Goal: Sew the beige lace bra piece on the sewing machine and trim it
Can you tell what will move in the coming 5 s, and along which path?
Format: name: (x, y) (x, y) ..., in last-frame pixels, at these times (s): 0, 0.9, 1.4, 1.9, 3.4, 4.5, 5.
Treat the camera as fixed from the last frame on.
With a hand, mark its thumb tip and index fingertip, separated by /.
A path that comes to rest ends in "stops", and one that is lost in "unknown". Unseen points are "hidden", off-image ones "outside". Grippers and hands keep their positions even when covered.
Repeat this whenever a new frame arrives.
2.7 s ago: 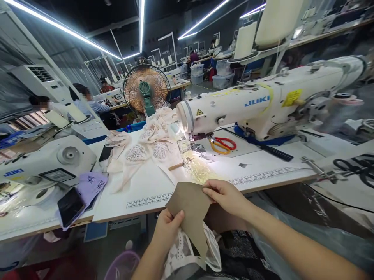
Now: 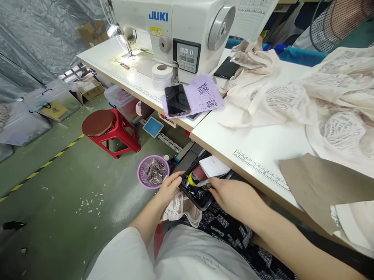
brown cardboard pattern piece: (318, 187) (318, 187) (318, 187) (318, 187) (296, 175) (272, 178) (271, 175)
black drawer: (202, 183) (198, 180) (190, 175) hidden hidden hidden hidden
long brown pencil: hidden hidden hidden (231, 198) outside outside outside
right hand: (212, 189)/(212, 190) (221, 174)/(216, 175) unknown

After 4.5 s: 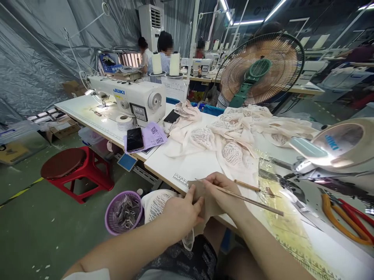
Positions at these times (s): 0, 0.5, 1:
long brown pencil: (243, 198) (238, 204) (238, 205)
right hand: (205, 181)/(208, 185) (202, 191)/(207, 197) (205, 189)/(210, 196)

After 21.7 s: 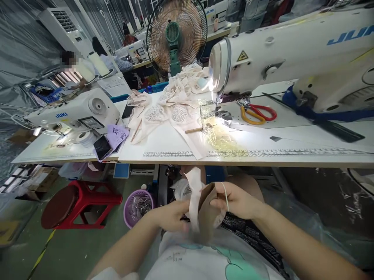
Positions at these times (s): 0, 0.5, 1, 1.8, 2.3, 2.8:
brown cardboard pattern piece: (207, 212) (211, 209) (202, 197) (203, 196) (206, 196) (204, 211)
beige lace bra: (193, 196) (192, 192) (192, 189) (191, 195) (191, 191) (198, 186)
left hand: (192, 229)/(211, 216) (196, 179)/(200, 184) (210, 198)/(213, 194) (199, 190)/(204, 193) (202, 187)/(201, 188) (207, 197)/(205, 201)
right hand: (212, 203)/(208, 204) (215, 201)/(207, 197) (206, 192)/(207, 197) (215, 192)/(212, 190) (216, 186)/(209, 173) (224, 198)/(217, 204)

